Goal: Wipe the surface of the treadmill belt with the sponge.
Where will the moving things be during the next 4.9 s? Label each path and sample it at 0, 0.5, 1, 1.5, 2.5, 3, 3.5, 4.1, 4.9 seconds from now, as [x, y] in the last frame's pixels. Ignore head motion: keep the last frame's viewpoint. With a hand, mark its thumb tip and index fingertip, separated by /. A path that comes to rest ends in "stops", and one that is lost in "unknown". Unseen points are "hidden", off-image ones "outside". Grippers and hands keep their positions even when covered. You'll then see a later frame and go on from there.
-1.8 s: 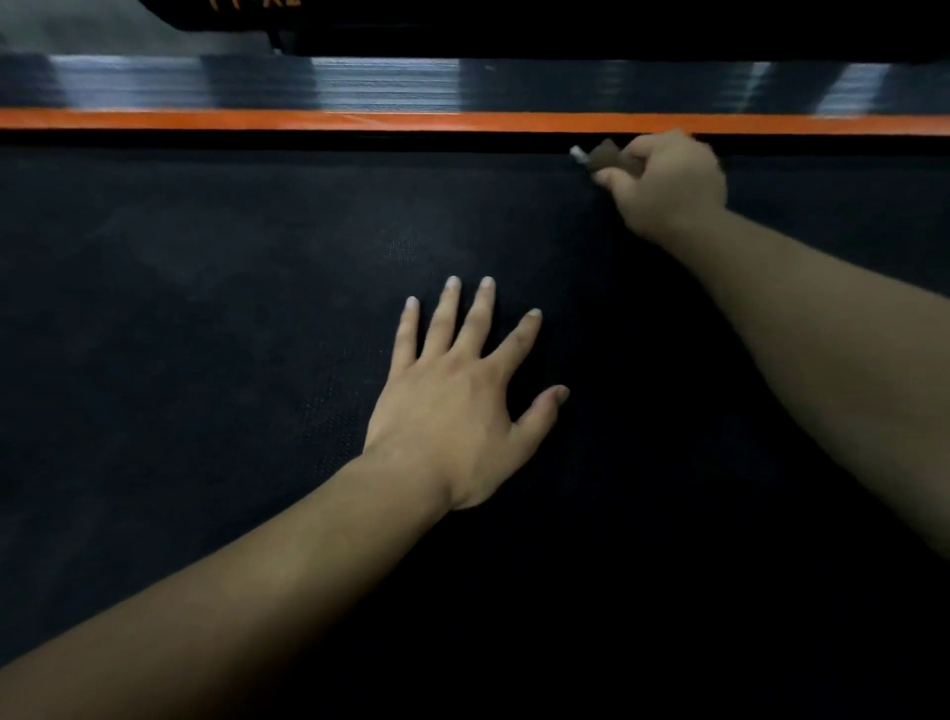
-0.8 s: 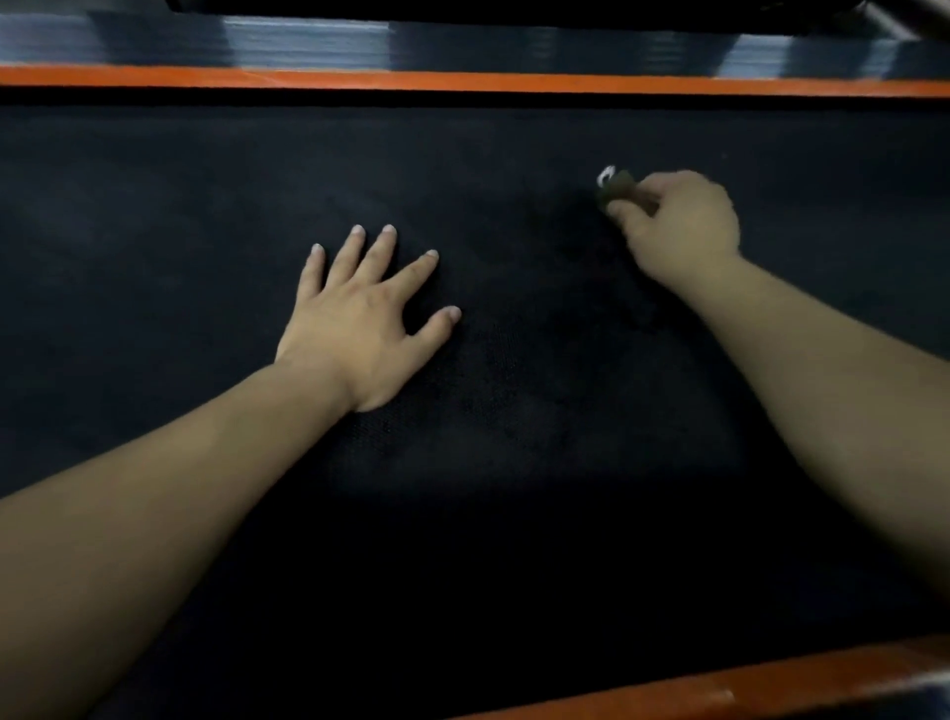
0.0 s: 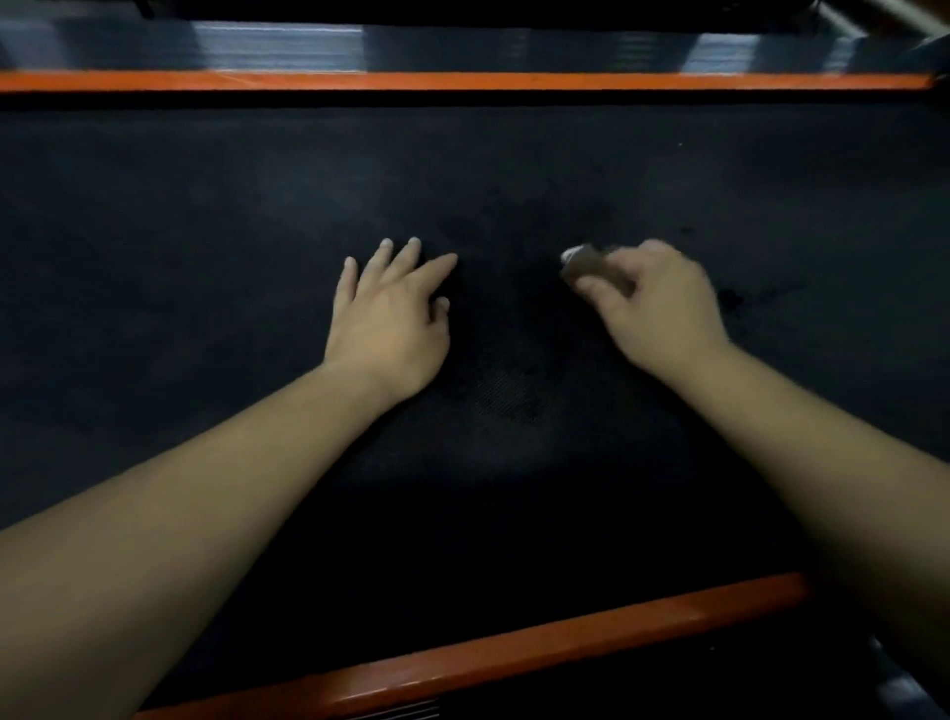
brown sponge with white loop: [594, 269] [602, 369] [644, 322] [668, 215] [584, 168] [615, 95] [628, 143] [693, 148] [727, 231]
left hand: [438, 295]/[450, 247] [501, 299]/[467, 252] [522, 307]/[470, 247] [516, 303]/[471, 250] [588, 252]/[535, 207] [592, 252]/[546, 205] [595, 250]/[544, 208] [590, 255]/[542, 211] [590, 259]/[541, 216]
right hand: [577, 276]/[589, 276] [586, 380]/[587, 363] [630, 334]/[632, 322] [654, 216]/[663, 219] [576, 182]/[583, 182] [607, 101]/[621, 112] [621, 152]/[624, 153] [684, 150]/[690, 157] [717, 236]/[720, 235]

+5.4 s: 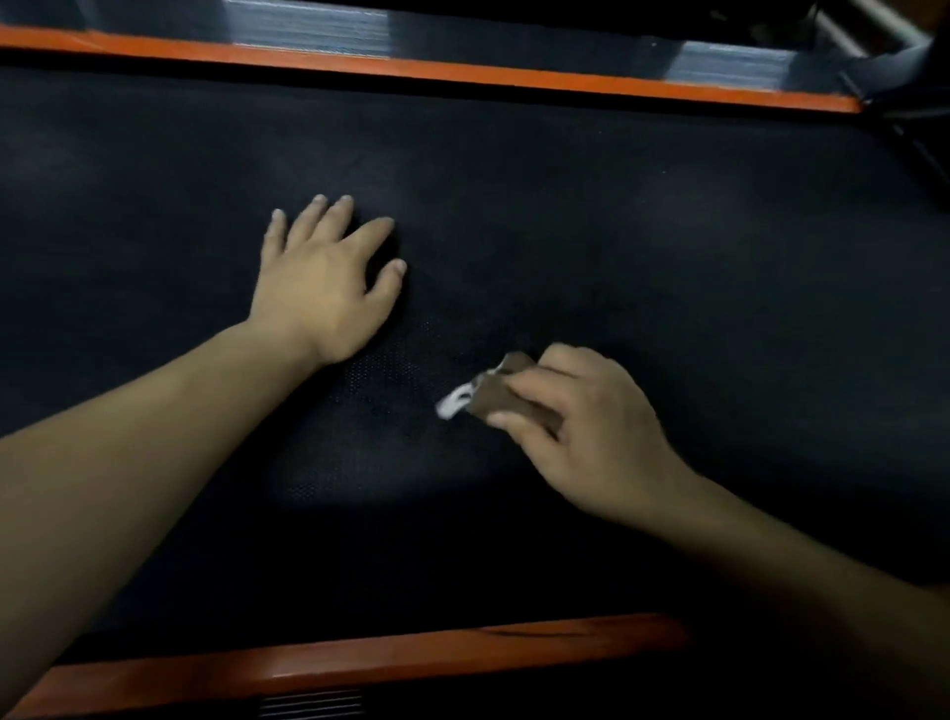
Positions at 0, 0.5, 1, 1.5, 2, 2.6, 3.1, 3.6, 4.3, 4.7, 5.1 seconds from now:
brown sponge with white loop: [508, 396] [582, 290] [586, 189] [534, 171] [589, 113] [612, 174] [644, 245] [721, 294] [743, 327] [782, 275] [769, 224]
left hand: [401, 264]/[385, 220] [466, 282]/[450, 231] [472, 236]/[461, 210] [508, 250]/[487, 198] [508, 250]/[484, 199] [511, 254]/[485, 205] [505, 254]/[484, 215] [557, 313]/[526, 257] [597, 301]/[560, 262] [652, 269]/[620, 223] [655, 242]/[616, 198]
right hand: [492, 418]/[498, 399] [565, 303]/[573, 297] [571, 192]/[582, 197] [520, 179]/[530, 180] [576, 121]/[589, 127] [600, 185]/[608, 185] [633, 250]/[646, 265] [706, 296]/[711, 310] [729, 335]/[719, 322] [766, 284]/[765, 285] [759, 232]/[764, 238]

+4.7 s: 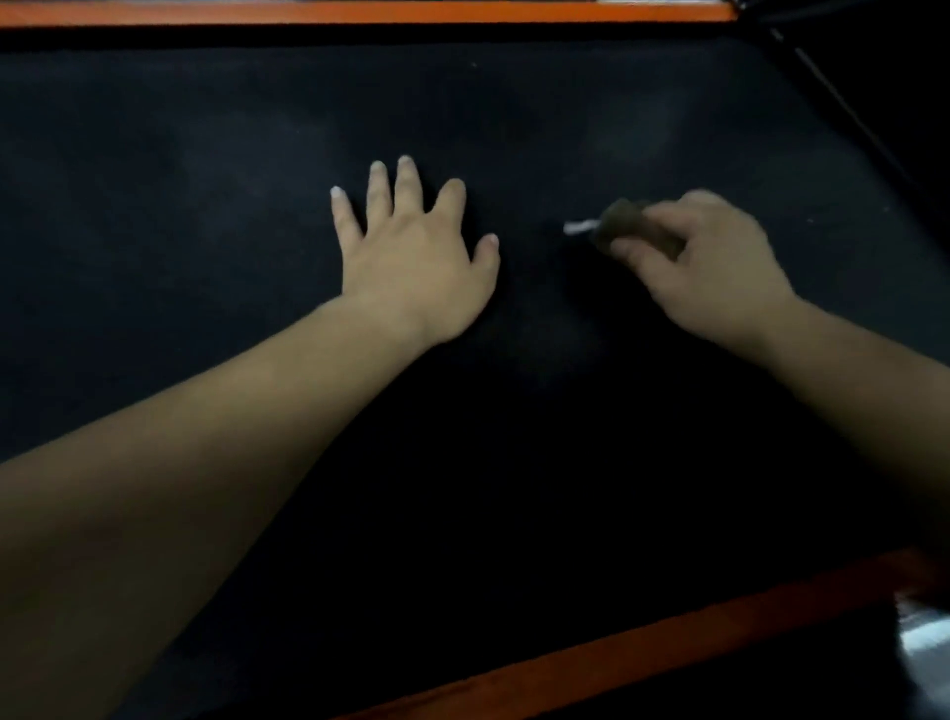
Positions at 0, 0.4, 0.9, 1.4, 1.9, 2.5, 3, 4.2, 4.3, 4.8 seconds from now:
brown sponge with white loop: [632, 226] [623, 164] [546, 151] [527, 117] [566, 28] [589, 69] [650, 66] [712, 257] [692, 359] [762, 331]
left hand: [485, 236]/[451, 183] [489, 201]/[446, 152] [493, 201]/[450, 152] [502, 199]/[449, 147] [503, 196]/[452, 140] [522, 201]/[478, 149] [523, 203]/[479, 152] [520, 214]/[473, 164] [519, 212]/[472, 164] [615, 227]/[569, 178]
right hand: [614, 239]/[620, 238] [611, 175]/[623, 181] [543, 156]/[548, 160] [519, 127]/[516, 122] [550, 35]/[563, 49] [579, 81]/[588, 89] [641, 70]/[647, 80] [699, 262]/[705, 266] [690, 375]/[670, 365] [759, 347]/[735, 336]

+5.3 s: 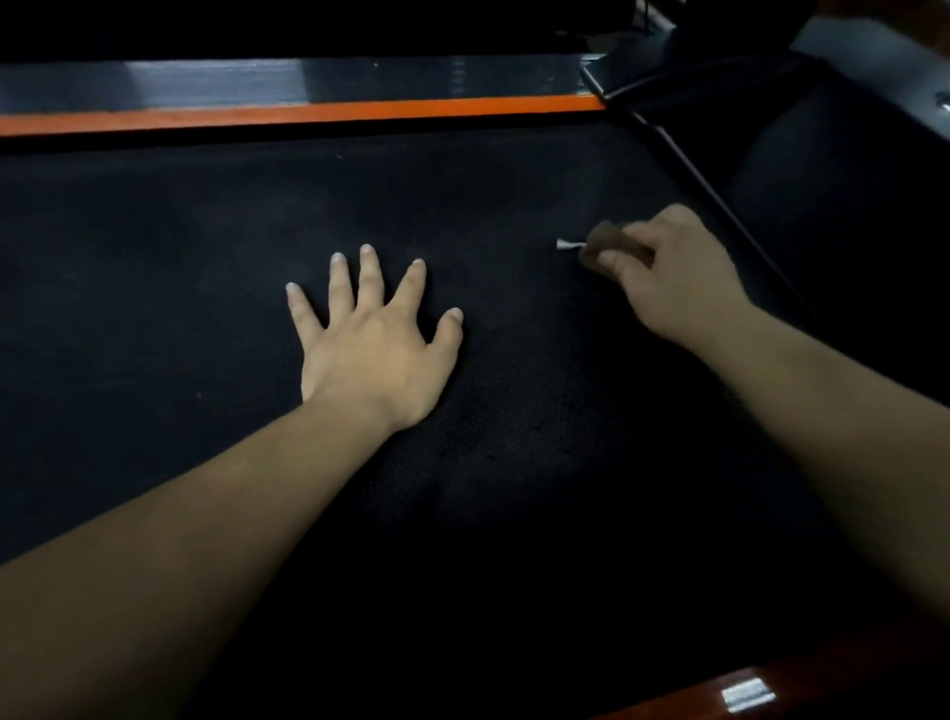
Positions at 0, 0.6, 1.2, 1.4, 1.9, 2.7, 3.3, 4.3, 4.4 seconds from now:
brown sponge with white loop: [612, 246] [528, 241] [538, 134] [518, 152] [576, 117] [592, 183] [665, 248] [609, 136] [613, 124]
left hand: [454, 308]/[416, 256] [475, 284]/[437, 237] [481, 281]/[438, 228] [481, 278]/[438, 228] [485, 276]/[442, 226] [504, 288]/[464, 237] [500, 297]/[461, 248] [519, 284]/[472, 250] [520, 283]/[472, 251]
right hand: [597, 250]/[605, 242] [517, 252]/[512, 234] [524, 141]/[532, 139] [504, 164]/[507, 154] [570, 120]/[582, 119] [582, 196]/[589, 194] [648, 249]/[656, 246] [602, 140]/[604, 132] [607, 129]/[605, 122]

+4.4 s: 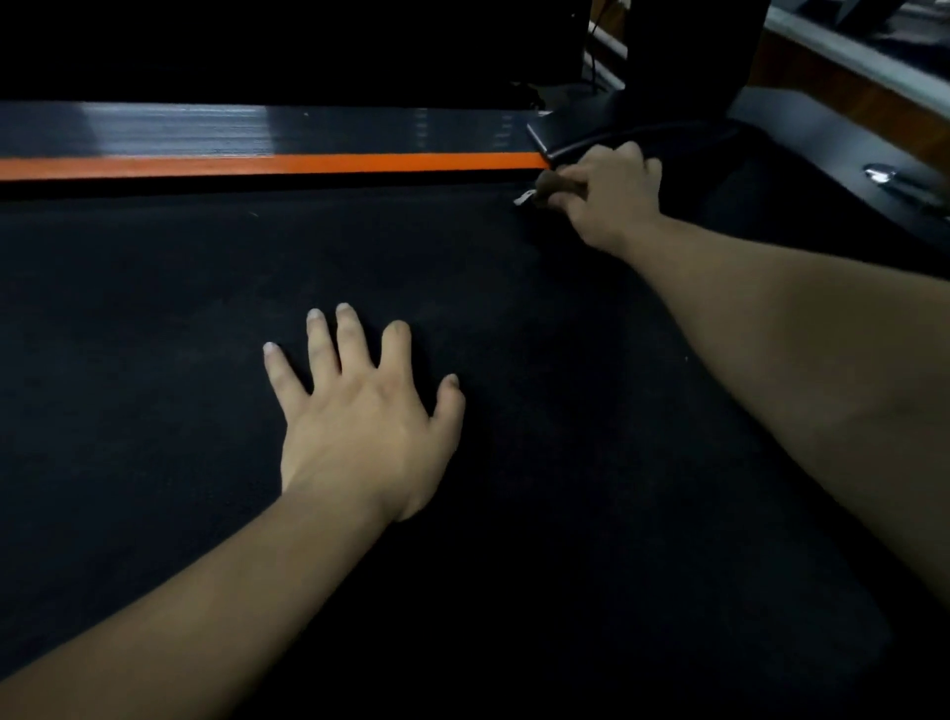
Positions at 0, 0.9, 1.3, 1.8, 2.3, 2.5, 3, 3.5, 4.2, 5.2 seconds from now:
brown sponge with white loop: [557, 186] [639, 281] [760, 459] [810, 512] [534, 516] [758, 526] [609, 641] [455, 629] outside outside
left hand: [450, 370]/[399, 327] [450, 377]/[393, 336] [429, 451]/[402, 380] [221, 658]/[229, 521] [221, 661]/[226, 527] [230, 658]/[230, 525] [211, 677]/[228, 537] outside outside outside
right hand: [550, 190]/[549, 182] [637, 284]/[628, 273] [762, 473]/[759, 446] [802, 525]/[813, 533] [526, 547]/[551, 534] [734, 542]/[769, 562] [590, 668]/[638, 671] [418, 645]/[482, 635] outside outside

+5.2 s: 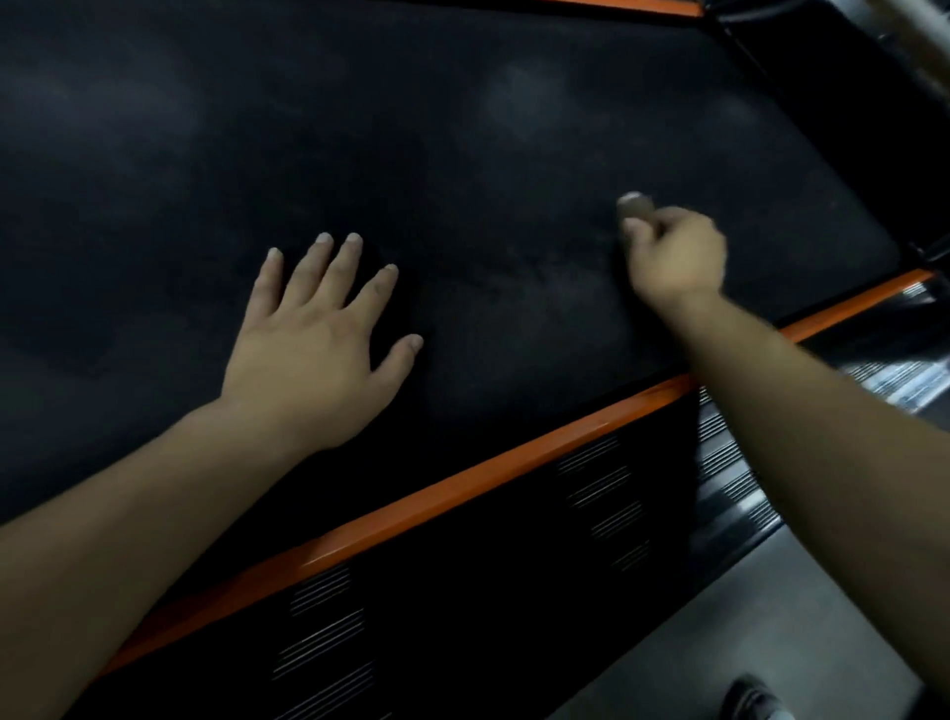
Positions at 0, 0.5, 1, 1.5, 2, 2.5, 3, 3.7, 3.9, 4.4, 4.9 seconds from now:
brown sponge with white loop: [638, 217] [474, 305] [557, 298] [570, 307] [394, 353] [330, 309] [366, 324] [132, 477] outside outside outside
left hand: [415, 330]/[385, 259] [357, 365]/[329, 286] [323, 380]/[287, 300] [310, 393]/[286, 309] outside outside outside outside outside outside outside
right hand: [629, 222]/[633, 237] [468, 318]/[478, 318] [560, 303]/[561, 306] [560, 317]/[579, 327] [386, 356]/[419, 373] [320, 322]/[356, 326] [349, 326]/[389, 338] [97, 482]/[169, 475] outside outside outside

